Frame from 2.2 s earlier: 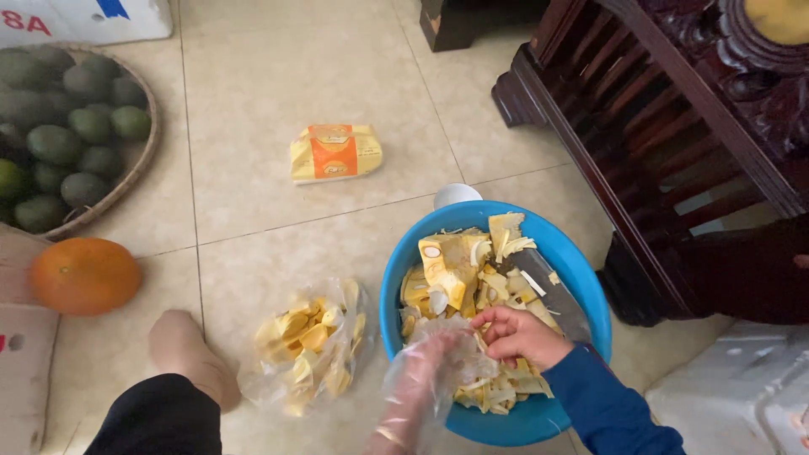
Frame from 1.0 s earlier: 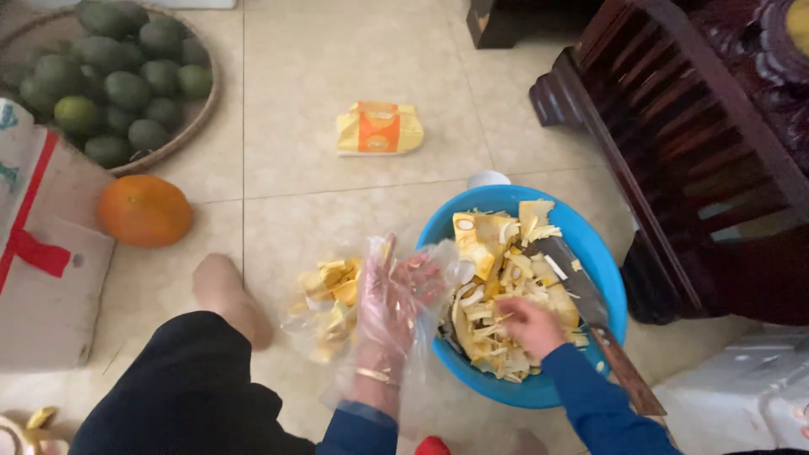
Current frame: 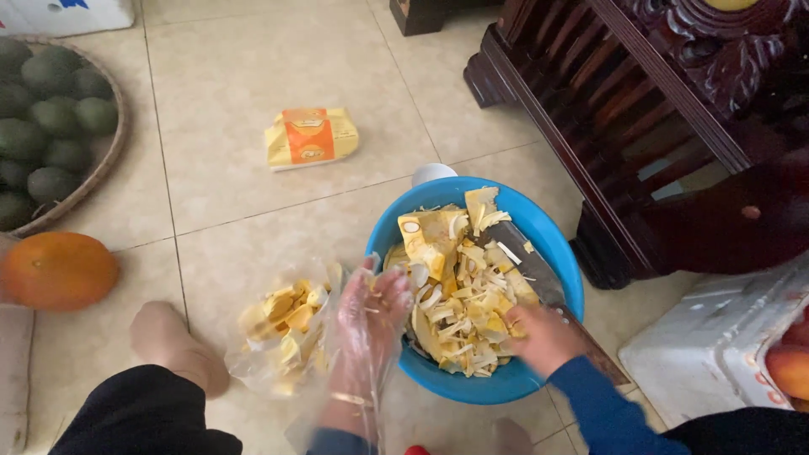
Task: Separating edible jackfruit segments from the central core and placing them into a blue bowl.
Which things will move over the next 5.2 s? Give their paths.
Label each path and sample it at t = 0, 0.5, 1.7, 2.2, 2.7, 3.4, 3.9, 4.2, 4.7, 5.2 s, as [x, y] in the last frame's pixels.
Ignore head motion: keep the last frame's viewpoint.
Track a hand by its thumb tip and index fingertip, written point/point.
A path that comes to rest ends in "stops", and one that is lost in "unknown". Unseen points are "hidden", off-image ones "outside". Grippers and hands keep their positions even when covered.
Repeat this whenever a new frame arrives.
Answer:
jackfruit chunk with yellow pods: [496, 316] [488, 311] [486, 306] [485, 326] [454, 290] [514, 286] [479, 279] [495, 280] [471, 290] [516, 305]
fibrous jackfruit piece with rind: hidden hidden hidden [520, 340] [487, 333] [505, 347] stops
left hand: [363, 267]/[373, 258] [438, 325]/[433, 331] [505, 326]/[451, 297] [467, 339]/[471, 295] [413, 299]/[433, 253] [496, 274]/[486, 223] [466, 268]/[453, 229] [462, 272]/[471, 231] [413, 246]/[476, 236] [497, 316]/[499, 259]
right hand: [494, 341]/[494, 319] [510, 326]/[492, 285] [513, 320]/[498, 285] [517, 323]/[497, 305] [491, 316]/[503, 292] [517, 278]/[509, 251] [506, 266]/[509, 264] [524, 265]/[531, 269] [517, 280]/[523, 275] [497, 285]/[489, 276]

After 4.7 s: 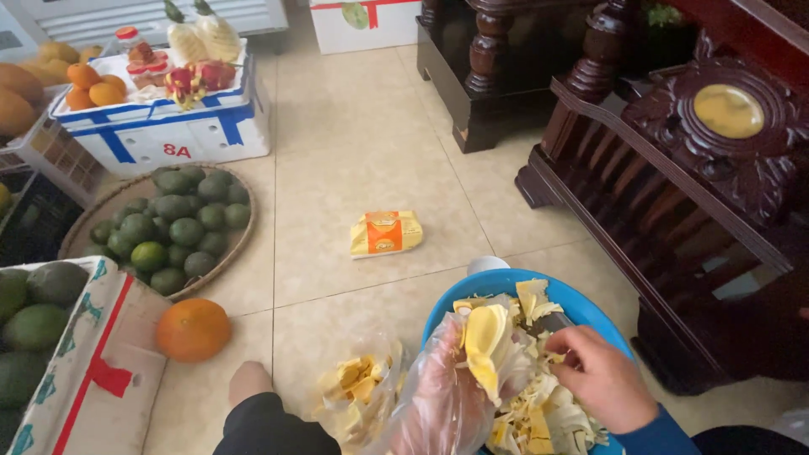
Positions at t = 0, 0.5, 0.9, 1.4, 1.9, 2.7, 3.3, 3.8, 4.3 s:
jackfruit chunk with yellow pods: [488, 346] [509, 364] [509, 371] [510, 371] [493, 358] [482, 349] [525, 378] [527, 385] [515, 383]
yellow jackfruit pod: hidden hidden hidden hidden hidden hidden [532, 369] [535, 371] [532, 351]
left hand: [453, 317]/[504, 315] [516, 376]/[521, 333] [508, 378]/[512, 335] [511, 382]/[512, 335] [478, 342]/[486, 320] [443, 317]/[493, 312] [543, 399]/[533, 354] [533, 405]/[529, 354] [539, 382]/[533, 350]
right hand: [551, 362]/[556, 357] [522, 356]/[515, 349] [525, 350]/[523, 357] [536, 356]/[532, 358] [535, 356]/[528, 356] [522, 367]/[534, 370] [528, 393]/[517, 350] [536, 391]/[523, 357] [537, 366]/[532, 337]

